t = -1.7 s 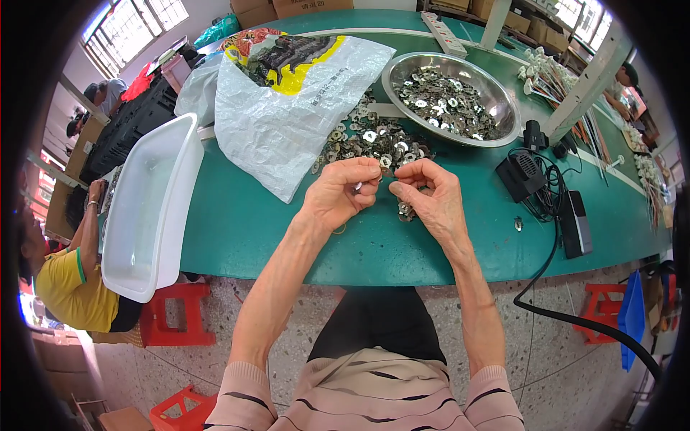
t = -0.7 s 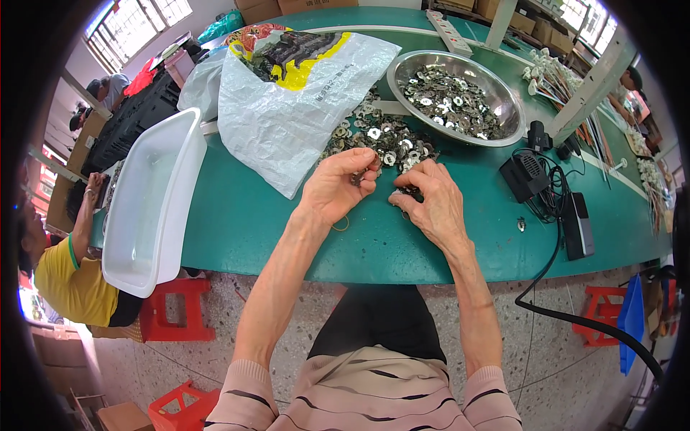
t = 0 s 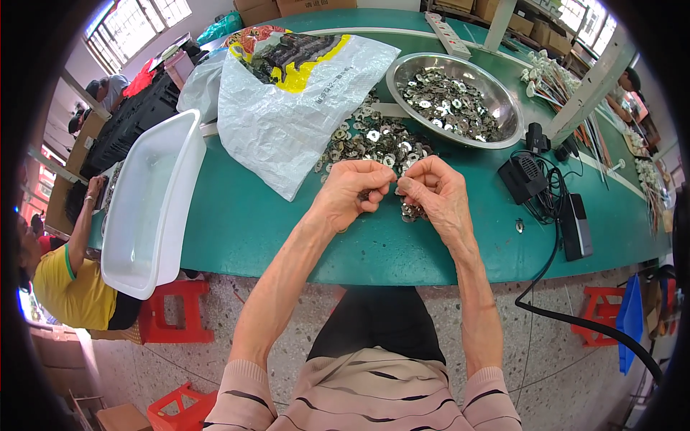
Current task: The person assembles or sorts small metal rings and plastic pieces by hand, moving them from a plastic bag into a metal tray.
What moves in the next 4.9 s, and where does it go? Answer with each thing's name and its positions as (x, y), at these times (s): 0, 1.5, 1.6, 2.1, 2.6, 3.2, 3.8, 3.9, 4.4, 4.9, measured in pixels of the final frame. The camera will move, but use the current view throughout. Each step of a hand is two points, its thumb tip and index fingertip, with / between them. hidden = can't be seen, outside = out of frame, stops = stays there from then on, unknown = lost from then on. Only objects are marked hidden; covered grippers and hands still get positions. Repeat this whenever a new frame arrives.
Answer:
right hand: (402, 181)/(407, 180) (399, 185)/(393, 175) (399, 186)/(392, 177) (402, 183)/(398, 174) (406, 178)/(403, 171) (405, 176)/(403, 172) (399, 183)/(400, 168) (399, 184)/(399, 166) (405, 179)/(405, 169) (406, 180)/(403, 173)

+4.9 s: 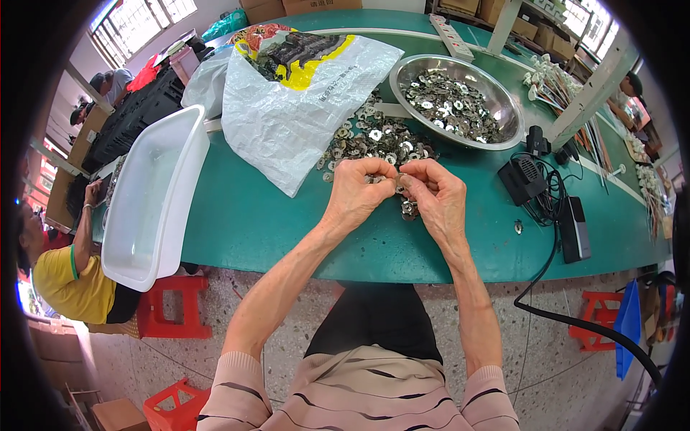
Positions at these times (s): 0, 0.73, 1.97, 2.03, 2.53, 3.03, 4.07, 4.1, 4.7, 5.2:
left hand: (393, 183)/(395, 180) (392, 180)/(392, 182) (395, 175)/(401, 170) (396, 177)/(401, 171) (395, 177)/(398, 171) (393, 176)/(396, 171) (400, 184)/(402, 168) (400, 184)/(402, 169) (402, 184)/(406, 174) (402, 182)/(404, 178)
right hand: (407, 179)/(404, 172) (404, 180)/(401, 167) (409, 171)/(405, 165) (408, 172)/(405, 166) (401, 181)/(400, 164) (405, 183)/(402, 164) (405, 175)/(406, 169) (405, 175)/(406, 170) (411, 172)/(412, 169) (418, 167)/(414, 171)

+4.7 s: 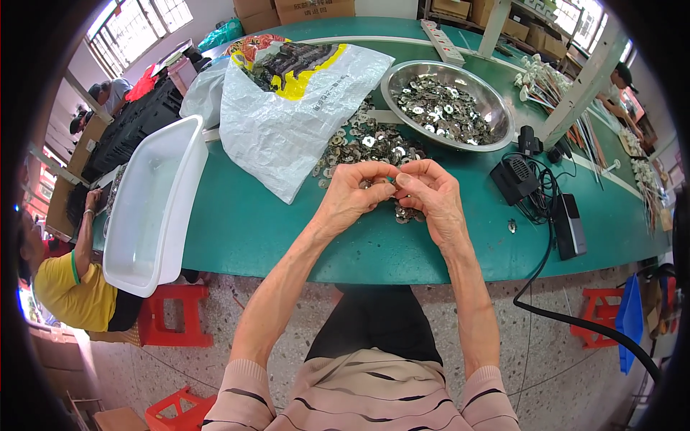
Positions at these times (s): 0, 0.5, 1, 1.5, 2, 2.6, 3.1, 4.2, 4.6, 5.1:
small metal washer: (397, 183) (400, 180) (388, 180) (387, 183) (388, 184) (387, 180) (389, 185) (390, 196) (406, 199) (411, 194)
left hand: (395, 188)/(399, 178) (395, 186)/(397, 182) (384, 178)/(385, 184) (384, 182)/(383, 185) (384, 181)/(384, 186) (384, 179)/(383, 187) (384, 182)/(384, 188) (387, 195)/(386, 201) (389, 196)/(388, 202) (385, 189)/(389, 193)
right hand: (403, 176)/(404, 173) (409, 170)/(406, 174) (393, 184)/(395, 180) (396, 184)/(395, 184) (398, 178)/(396, 181) (398, 178)/(397, 172) (396, 183)/(390, 176) (401, 202)/(399, 198) (414, 193)/(411, 190) (416, 186)/(411, 186)

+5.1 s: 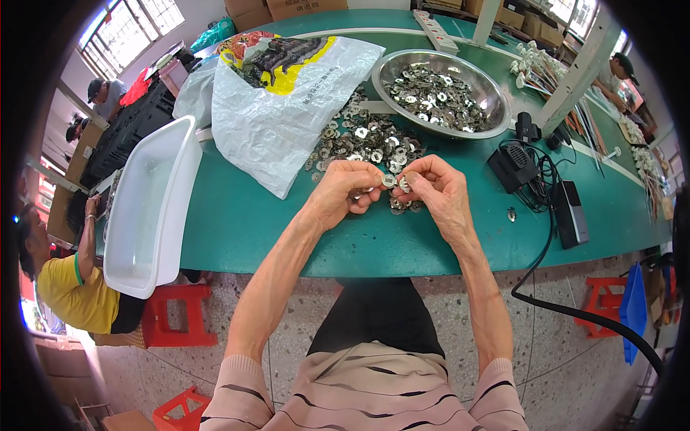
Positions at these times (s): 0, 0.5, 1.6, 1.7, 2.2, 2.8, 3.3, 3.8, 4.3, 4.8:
handful of metal washers: (357, 194) (358, 191) (356, 181) (353, 180) (347, 179) (347, 180) (353, 189) (351, 183) (349, 178) (353, 186)
small metal washer: (405, 184) (400, 180) (362, 166) (357, 174) hidden hidden hidden hidden hidden hidden
small metal washer: hidden hidden hidden hidden hidden hidden (385, 172) (372, 161) (364, 164) hidden
left hand: (379, 180)/(382, 184) (375, 172)/(381, 178) (354, 150)/(368, 160) (356, 151)/(370, 163) (354, 151)/(364, 160) (358, 154)/(367, 162) (373, 164)/(377, 166) (361, 157)/(368, 161) (356, 156)/(361, 161) (370, 164)/(374, 163)
right hand: (410, 176)/(405, 175) (405, 170)/(401, 170) (373, 157)/(366, 151) (386, 151)/(381, 145) (396, 189)/(397, 183) (396, 193)/(396, 187) (392, 170)/(392, 171) (394, 192)/(395, 187) (395, 201)/(399, 193) (399, 171)/(397, 164)

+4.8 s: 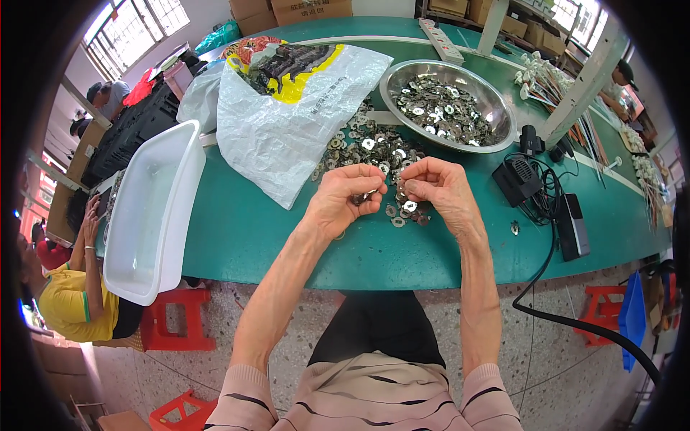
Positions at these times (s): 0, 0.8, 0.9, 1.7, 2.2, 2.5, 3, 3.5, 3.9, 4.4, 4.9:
handful of metal washers: (360, 198) (361, 203) (360, 203) (348, 188) (355, 194) (360, 202) (357, 199) (355, 196) (360, 198) (345, 185) (355, 193)
small metal washer: (402, 185) (390, 180) (391, 183) (365, 167) hidden hidden hidden hidden hidden hidden hidden
small metal washer: hidden hidden hidden hidden (398, 187) (398, 177) (393, 184) (380, 172) (389, 177) (361, 167) hidden
left hand: (377, 176)/(381, 175) (382, 182)/(385, 183) (382, 182)/(385, 184) (356, 161)/(365, 162) (370, 169)/(372, 171) (383, 180)/(386, 180) (392, 184)/(389, 179) (369, 169)/(375, 172) (379, 174)/(385, 178) (353, 160)/(362, 162) (367, 170)/(373, 168)
right hand: (406, 184)/(405, 177) (398, 188)/(397, 175) (396, 188)/(398, 179) (392, 210)/(397, 202) (399, 180)/(403, 183) (405, 174)/(403, 171) (400, 180)/(395, 176) (395, 180)/(392, 175) (397, 179)/(396, 174) (403, 218)/(402, 204) (399, 207)/(402, 202)

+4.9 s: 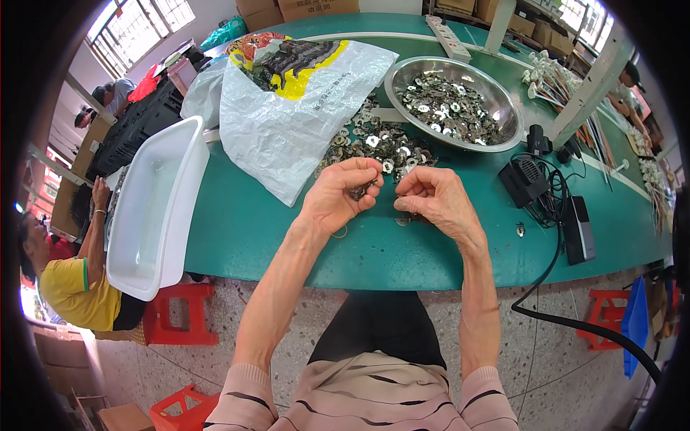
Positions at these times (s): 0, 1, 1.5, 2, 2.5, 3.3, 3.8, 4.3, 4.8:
handful of metal washers: (358, 191) (366, 202) (354, 190) hidden hidden (368, 202) (364, 195) (350, 183) (361, 194)
small metal washer: hidden (394, 188) (373, 169) (385, 180) hidden hidden hidden hidden hidden
small metal washer: hidden hidden hidden hidden (404, 174) (399, 175) (383, 174) (365, 160) hidden
left hand: (371, 167)/(377, 166) (389, 180)/(389, 184) (371, 168)/(371, 169) (380, 180)/(377, 179) (386, 184)/(380, 181) (389, 184)/(393, 175) (376, 168)/(381, 173) (354, 156)/(365, 159) (379, 172)/(382, 171)
right hand: (402, 206)/(406, 201) (403, 196)/(399, 182) (402, 212)/(399, 202) (400, 214)/(398, 209) (413, 182)/(409, 171) (411, 174)/(410, 167) (406, 180)/(404, 171) (400, 198)/(404, 193) (407, 178)/(405, 172)

